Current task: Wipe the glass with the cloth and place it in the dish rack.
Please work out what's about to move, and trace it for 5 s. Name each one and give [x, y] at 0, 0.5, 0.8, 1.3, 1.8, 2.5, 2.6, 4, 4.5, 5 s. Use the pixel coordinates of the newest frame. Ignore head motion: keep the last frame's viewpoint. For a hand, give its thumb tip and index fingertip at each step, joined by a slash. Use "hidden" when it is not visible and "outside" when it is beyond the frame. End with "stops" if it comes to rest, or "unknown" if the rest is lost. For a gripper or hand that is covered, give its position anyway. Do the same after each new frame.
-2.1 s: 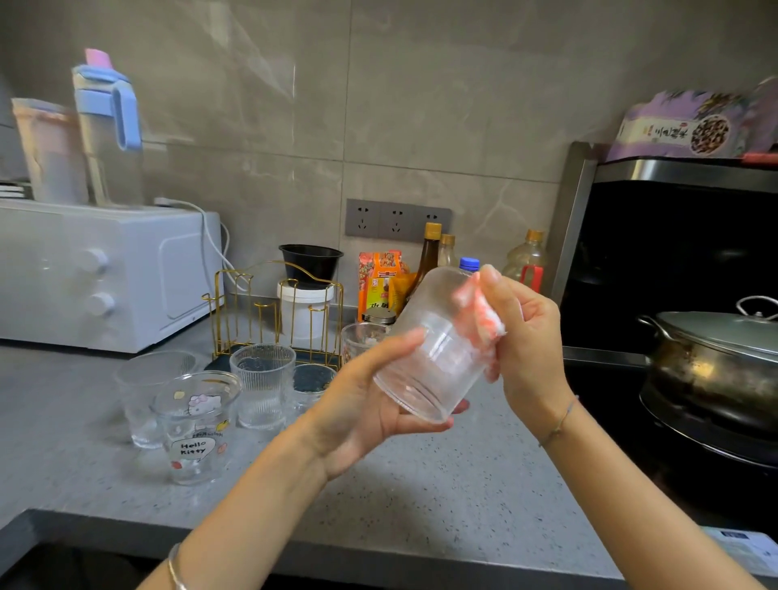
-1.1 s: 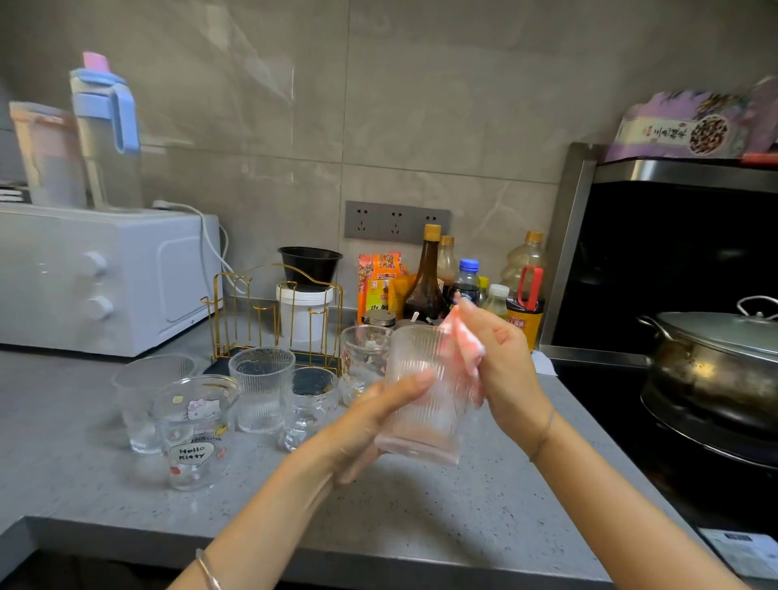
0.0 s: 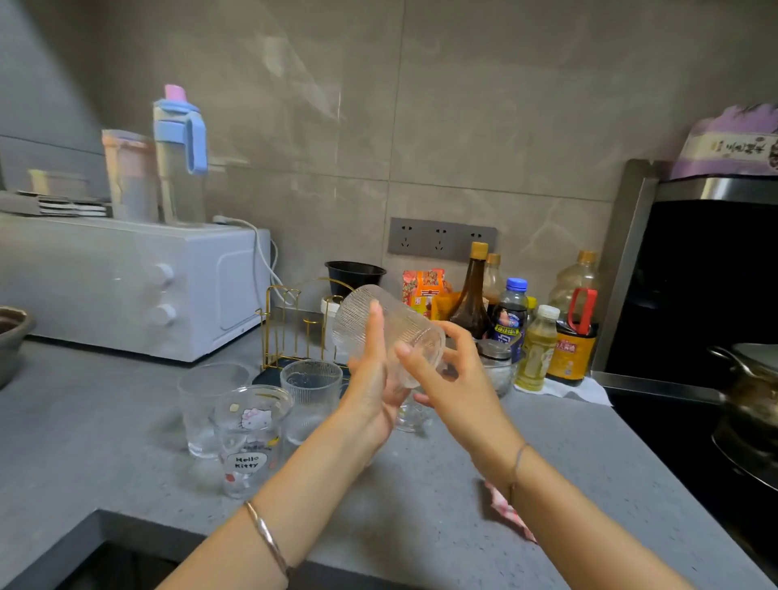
ribbed clear glass tumbler: [387, 335] [349, 237] [311, 235] [304, 282] [292, 308] stops
pink and white striped cloth: [508, 509] [508, 509] [508, 509] [508, 509] [508, 509] [508, 509] [508, 509] [508, 509] [508, 509] [507, 455]
small curvy clear glass with print: [412, 411] [412, 411] [412, 411] [412, 411] [412, 411] [412, 411] [412, 411] [399, 425] [441, 414] [450, 420]
left hand: [389, 296]/[407, 331] [286, 244]/[288, 252] [295, 277]/[277, 262] [293, 282]/[291, 277] [306, 311]/[288, 275] [306, 313]/[283, 276] [305, 309]/[283, 275] [435, 460]/[393, 382] [444, 395]/[439, 392] [455, 405]/[441, 400]
right hand: [399, 344]/[421, 320] [349, 229]/[380, 213] [310, 228]/[330, 205] [298, 270]/[308, 253] [288, 301]/[288, 287] [300, 273]/[303, 266] [308, 270]/[308, 261] [393, 411]/[411, 356] [493, 454]/[497, 432] [512, 434]/[492, 447]

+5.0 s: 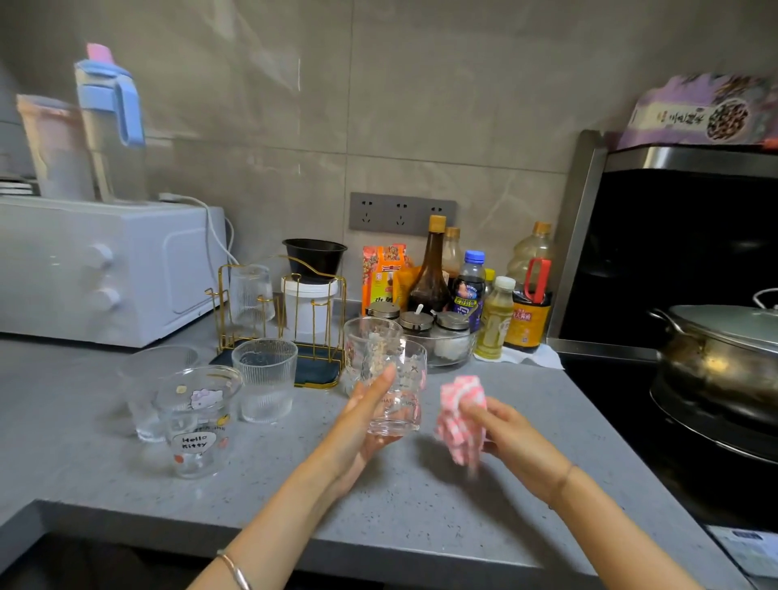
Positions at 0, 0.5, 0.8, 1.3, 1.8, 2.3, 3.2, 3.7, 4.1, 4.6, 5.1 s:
pink and white striped cloth: [462, 420] [465, 369] [414, 366] [403, 345] [396, 369] [426, 333] [427, 343] [392, 377] [425, 349] [392, 363] [426, 345]
small curvy clear glass with print: [395, 387] [403, 391] [394, 387] [397, 388] [402, 341] [409, 378] [404, 379] [384, 368] [400, 392] [390, 343] [404, 372]
left hand: [402, 373]/[396, 371] [401, 374]/[409, 370] [381, 352]/[427, 358] [385, 348]/[418, 342] [368, 328]/[417, 334] [403, 337]/[435, 345] [386, 343]/[429, 352] [378, 335]/[419, 342] [403, 355]/[429, 370] [373, 331]/[428, 337] [383, 339]/[421, 344]
right hand: [462, 399]/[444, 413] [476, 352]/[459, 352] [405, 397]/[402, 344] [403, 356]/[396, 309] [393, 392]/[383, 341] [426, 313]/[427, 276] [430, 318]/[425, 284] [388, 374]/[409, 310] [423, 329]/[433, 297] [382, 380]/[395, 325] [434, 339]/[437, 295]

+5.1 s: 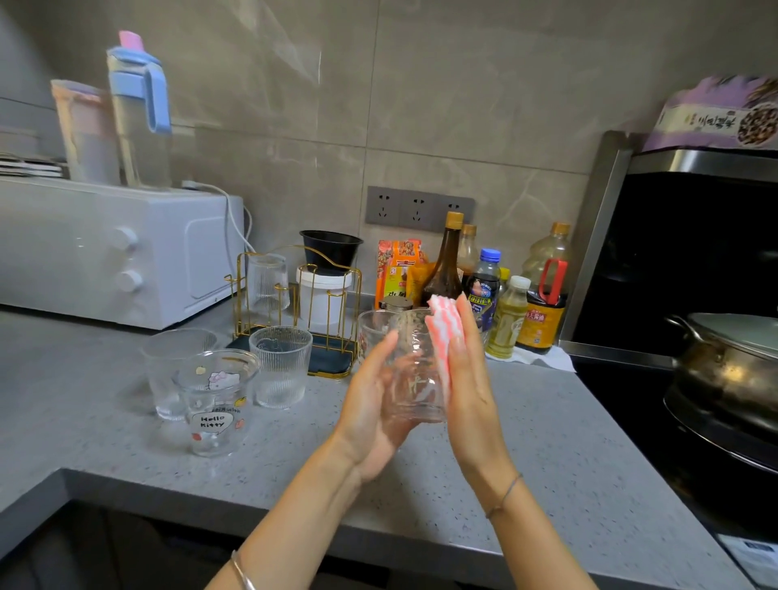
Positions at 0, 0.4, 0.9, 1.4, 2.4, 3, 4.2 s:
pink and white striped cloth: [444, 338] [407, 377] [439, 333] [405, 377] [418, 371] [445, 347] [444, 340]
small curvy clear glass with print: [417, 366] [407, 336] [416, 372] [398, 331] [407, 324] [419, 360] [430, 387]
left hand: [400, 331]/[437, 338] [381, 311]/[429, 319] [401, 332]/[443, 342] [373, 313]/[436, 334] [407, 305]/[430, 312] [421, 337]/[439, 333] [436, 365]/[438, 361]
right hand: [451, 333]/[455, 290] [408, 390]/[422, 331] [445, 314]/[440, 281] [406, 380]/[423, 323] [424, 370]/[444, 318] [460, 322]/[446, 296] [450, 315]/[435, 364]

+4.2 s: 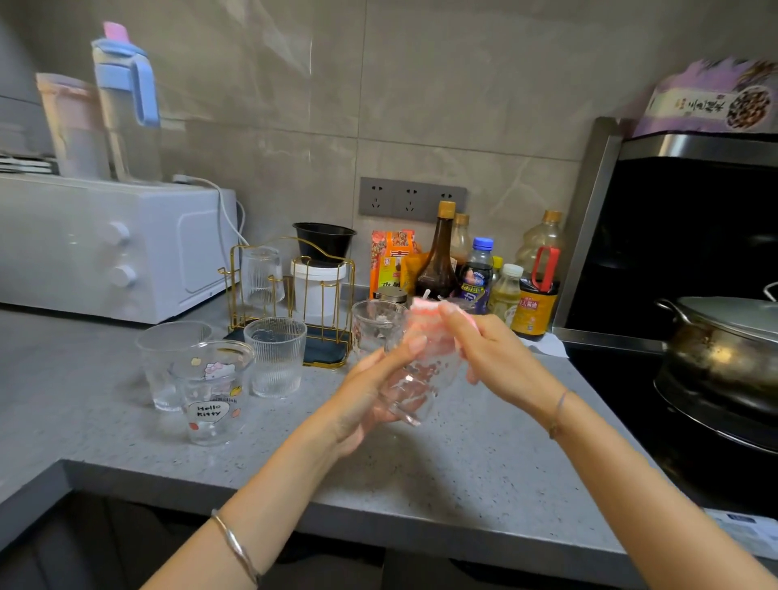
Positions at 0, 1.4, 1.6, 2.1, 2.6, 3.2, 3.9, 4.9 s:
pink and white striped cloth: [434, 325] [439, 366] [431, 371] [432, 355] [418, 359] [426, 360] [438, 352] [434, 371]
small curvy clear glass with print: [422, 371] [423, 373] [419, 372] [411, 359] [398, 359] [413, 360] [417, 359] [419, 374]
left hand: [427, 349]/[430, 347] [401, 335]/[406, 330] [389, 328]/[407, 352] [404, 343]/[398, 318] [388, 333]/[387, 329] [382, 313]/[414, 344] [387, 313]/[411, 320] [392, 321]/[405, 347]
right hand: [439, 300]/[426, 348] [408, 392]/[401, 359] [405, 400]/[400, 367] [407, 391]/[401, 343] [386, 386]/[374, 350] [395, 380]/[380, 368] [411, 362]/[399, 349] [395, 388]/[394, 368]

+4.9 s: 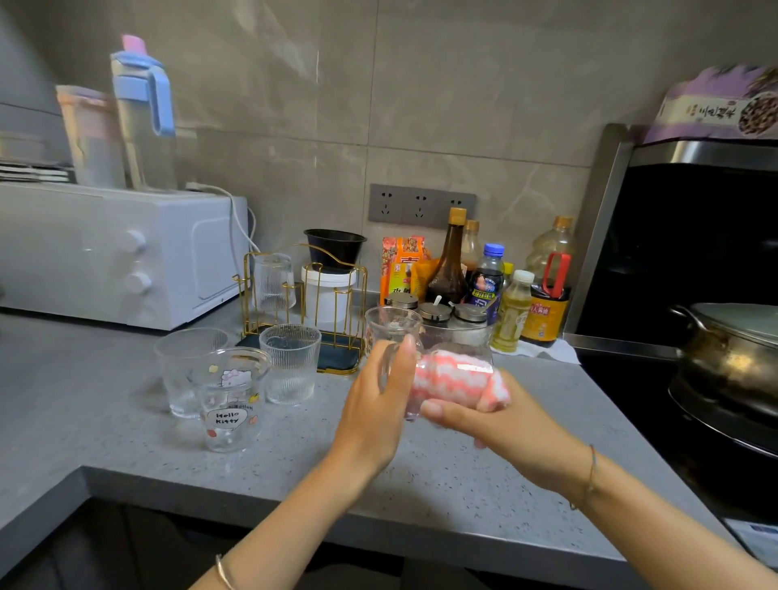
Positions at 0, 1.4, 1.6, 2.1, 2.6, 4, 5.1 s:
pink and white striped cloth: [458, 381] [472, 380] [478, 376] [499, 343] [432, 394] [508, 327] [500, 334]
small curvy clear glass with print: [442, 383] [453, 398] [455, 400] [428, 382] [414, 329] [465, 386] [468, 352]
left hand: [415, 331]/[425, 356] [465, 393]/[453, 340] [470, 397]/[470, 369] [415, 338]/[453, 369] [385, 303]/[466, 338] [455, 339]/[492, 372] [512, 408]/[461, 316]
right hand: [419, 397]/[418, 378] [448, 382]/[442, 374] [449, 371]/[444, 377] [525, 311]/[486, 308] [414, 422]/[406, 356] [506, 278]/[459, 298] [475, 280]/[481, 336]

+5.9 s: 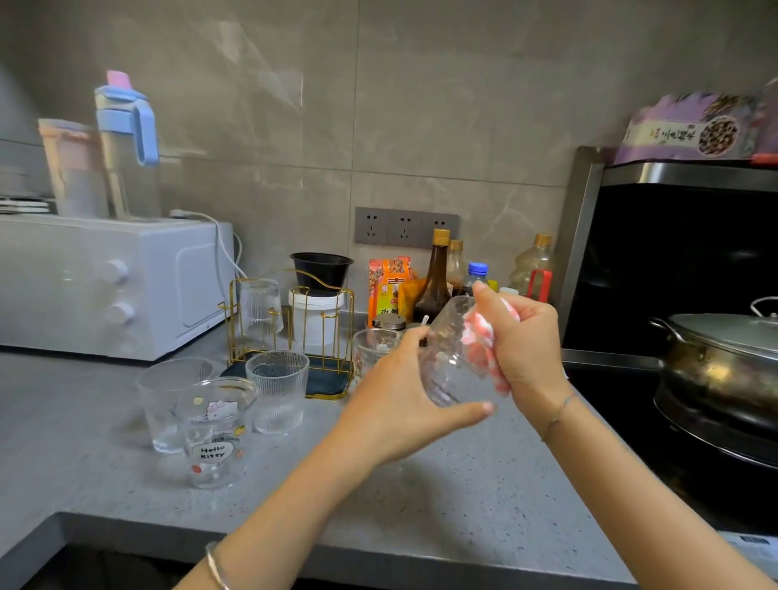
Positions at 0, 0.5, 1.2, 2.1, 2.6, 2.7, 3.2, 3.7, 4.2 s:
pink and white striped cloth: [485, 337] [472, 346] [466, 345] [454, 351] [466, 358] [456, 388] [430, 478] stops
small curvy clear glass with print: [456, 353] [443, 362] [437, 362] [427, 372] [397, 400] [387, 411] [370, 411] [345, 362] [297, 283]
left hand: [500, 398]/[445, 319] [451, 379]/[478, 366] [469, 407]/[452, 354] [455, 405]/[451, 366] [402, 390]/[425, 392] [379, 369]/[414, 397] [362, 386]/[379, 399] [323, 331]/[356, 349] [233, 314]/[239, 341]
right hand: [481, 282]/[478, 334] [470, 278]/[473, 346] [464, 280]/[473, 349] [447, 284]/[455, 345] [481, 297]/[453, 339] [461, 332]/[444, 371] [423, 414]/[428, 414] [327, 399]/[353, 325] [290, 285]/[315, 246]

